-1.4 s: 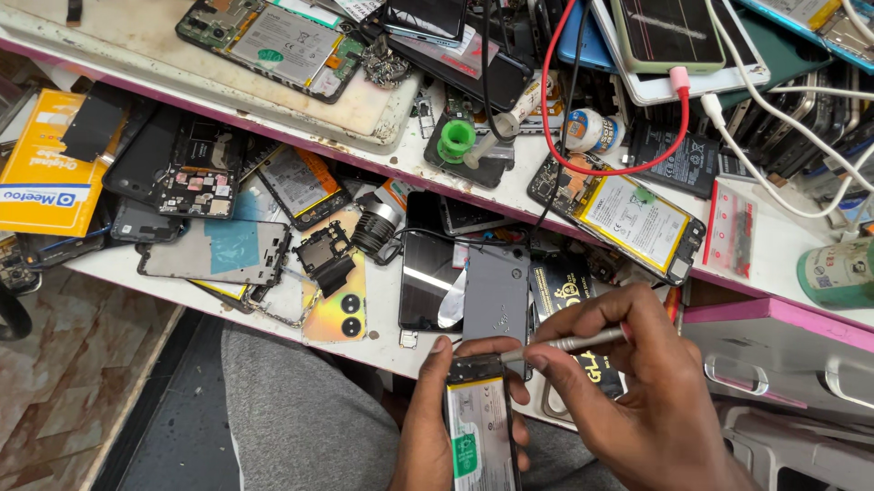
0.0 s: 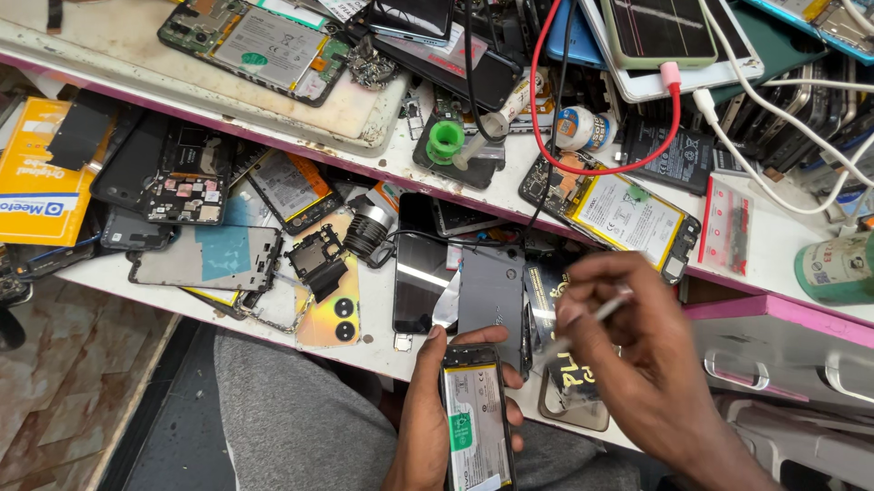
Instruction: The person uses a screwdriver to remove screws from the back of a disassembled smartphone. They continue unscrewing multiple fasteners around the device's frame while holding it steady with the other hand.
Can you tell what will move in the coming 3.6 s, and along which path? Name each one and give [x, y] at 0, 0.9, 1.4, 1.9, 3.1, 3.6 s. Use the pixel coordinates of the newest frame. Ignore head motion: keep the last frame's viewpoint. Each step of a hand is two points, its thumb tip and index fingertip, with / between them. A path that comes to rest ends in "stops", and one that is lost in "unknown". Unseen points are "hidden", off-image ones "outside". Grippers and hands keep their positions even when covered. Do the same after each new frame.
opened smartphone with exposed battery and green sticker: [475, 420] [477, 431] [478, 434] [483, 434] [491, 441] [486, 445]
silver precision screwdriver with red cap: [587, 321] [570, 303] [580, 319] [540, 353] [548, 352] [542, 363]
left hand: [431, 331]/[504, 335] [449, 345]/[501, 364] [439, 353]/[506, 364] [432, 352]/[514, 352] [448, 357]/[522, 369] [446, 359]/[523, 368]
right hand: [571, 313]/[579, 282] [522, 332]/[520, 320] [568, 255]/[557, 272] [533, 358]/[558, 334] [516, 370]/[550, 325] [538, 379]/[565, 351]

